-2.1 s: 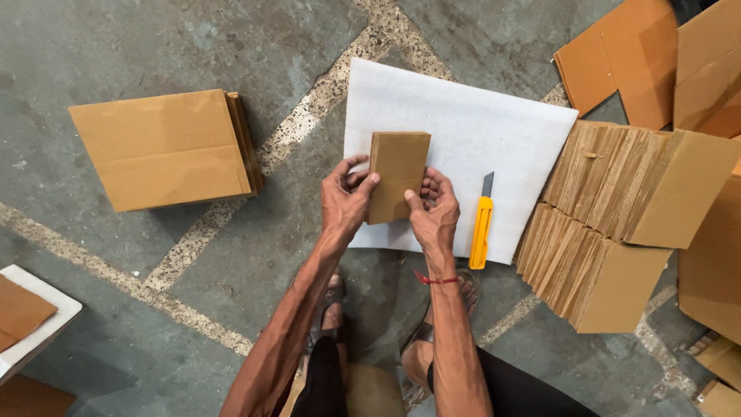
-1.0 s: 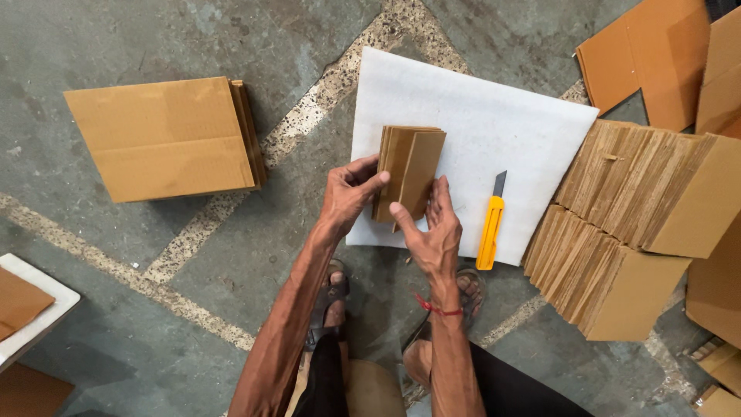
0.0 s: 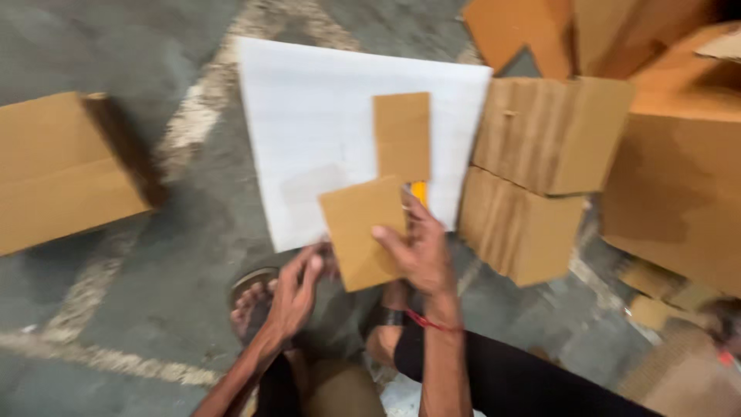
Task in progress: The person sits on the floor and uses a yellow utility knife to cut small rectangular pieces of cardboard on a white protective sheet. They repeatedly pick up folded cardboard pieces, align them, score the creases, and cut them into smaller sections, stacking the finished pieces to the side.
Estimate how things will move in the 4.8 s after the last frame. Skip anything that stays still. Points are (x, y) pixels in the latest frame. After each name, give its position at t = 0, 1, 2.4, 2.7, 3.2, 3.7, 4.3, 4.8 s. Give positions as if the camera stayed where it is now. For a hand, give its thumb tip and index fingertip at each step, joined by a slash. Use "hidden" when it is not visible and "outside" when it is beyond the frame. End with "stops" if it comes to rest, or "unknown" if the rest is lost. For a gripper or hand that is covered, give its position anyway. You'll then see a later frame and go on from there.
bunch of small cut cardboard pieces: (366, 233) (578, 243) (556, 238) stops
bunch of larger cardboard sheets: (56, 171) (56, 171) (71, 164) (67, 171) (358, 185) (358, 184) (344, 160) (335, 171)
left hand: (328, 263)/(334, 257) (333, 380)/(324, 372) outside outside (273, 203)/(262, 172) (297, 186)/(279, 156) (274, 190)/(271, 174) (273, 196)/(266, 177)
right hand: (382, 227)/(391, 194) (598, 244)/(635, 222) (114, 168)/(123, 140) (113, 187)/(125, 149) (381, 187)/(390, 168) (387, 176)/(391, 161) (394, 180)/(391, 156) (367, 185)/(377, 157)

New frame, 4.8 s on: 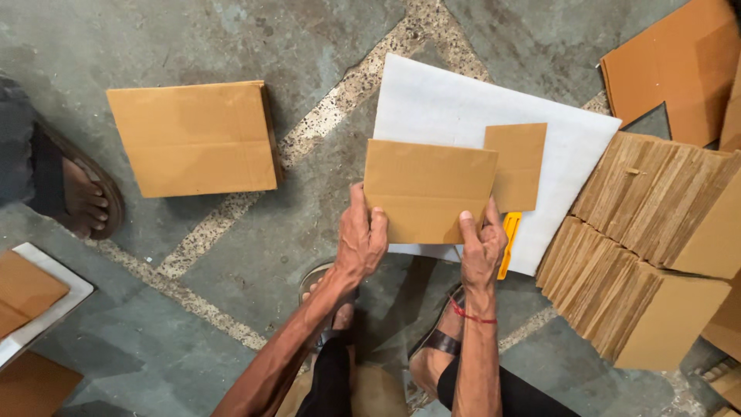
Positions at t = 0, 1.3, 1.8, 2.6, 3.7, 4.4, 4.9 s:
bunch of larger cardboard sheets: (427, 192) (437, 224) (438, 206) (332, 35) (436, 95) (464, 181) (445, 168)
left hand: (376, 207)/(373, 187) (413, 164)/(439, 164) (377, 198)/(377, 172) (266, 55)/(242, 39) (331, 133)/(328, 85) (417, 180)/(421, 159) (397, 169)/(402, 146)
right hand: (464, 215)/(478, 190) (458, 233)/(458, 205) (475, 229)/(490, 200) (326, 36)/outside (426, 153)/(431, 150) (445, 219)/(443, 215) (528, 224)/(532, 226)

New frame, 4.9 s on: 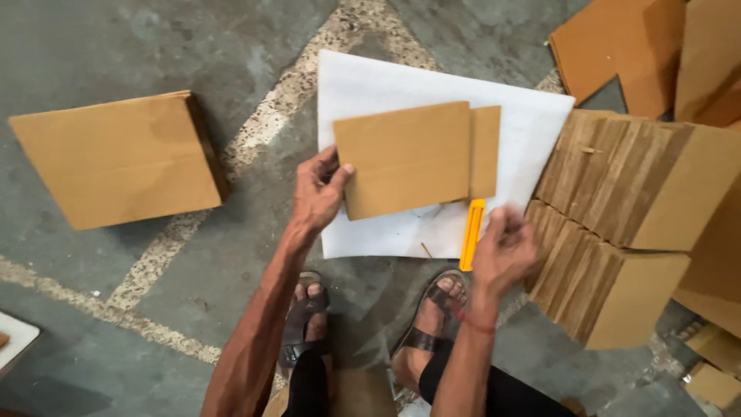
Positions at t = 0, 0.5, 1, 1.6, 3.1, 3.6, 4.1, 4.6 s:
single small cardboard template piece: (484, 152) (565, 151) (400, 165) stops
bunch of larger cardboard sheets: (405, 159) (407, 154) (423, 162) stops
left hand: (350, 167)/(353, 143) (351, 166)/(354, 142) (361, 164)/(372, 144) (359, 165)/(372, 146) (368, 166)/(370, 144) stops
right hand: (488, 209)/(493, 211) (546, 180)/(555, 177) (420, 182)/(435, 161) (416, 182)/(429, 161) (415, 181)/(428, 160) (410, 182)/(422, 163) (387, 215)/(412, 167) (395, 217)/(410, 175)

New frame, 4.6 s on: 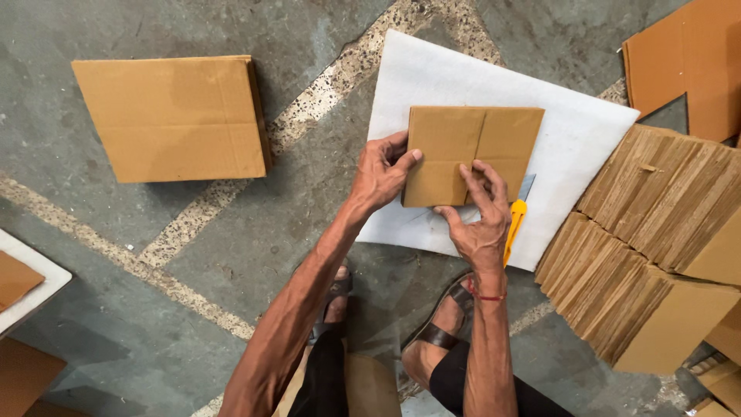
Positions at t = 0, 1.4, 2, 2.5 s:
yellow utility knife: (516, 222) (516, 222) (516, 222) (532, 221)
left hand: (416, 152)/(419, 129) (418, 152)/(416, 138) (450, 194)/(471, 105) (448, 206)/(471, 106)
right hand: (438, 208)/(461, 166) (446, 195)/(461, 164) (461, 190)/(472, 162) (514, 224)/(539, 209)

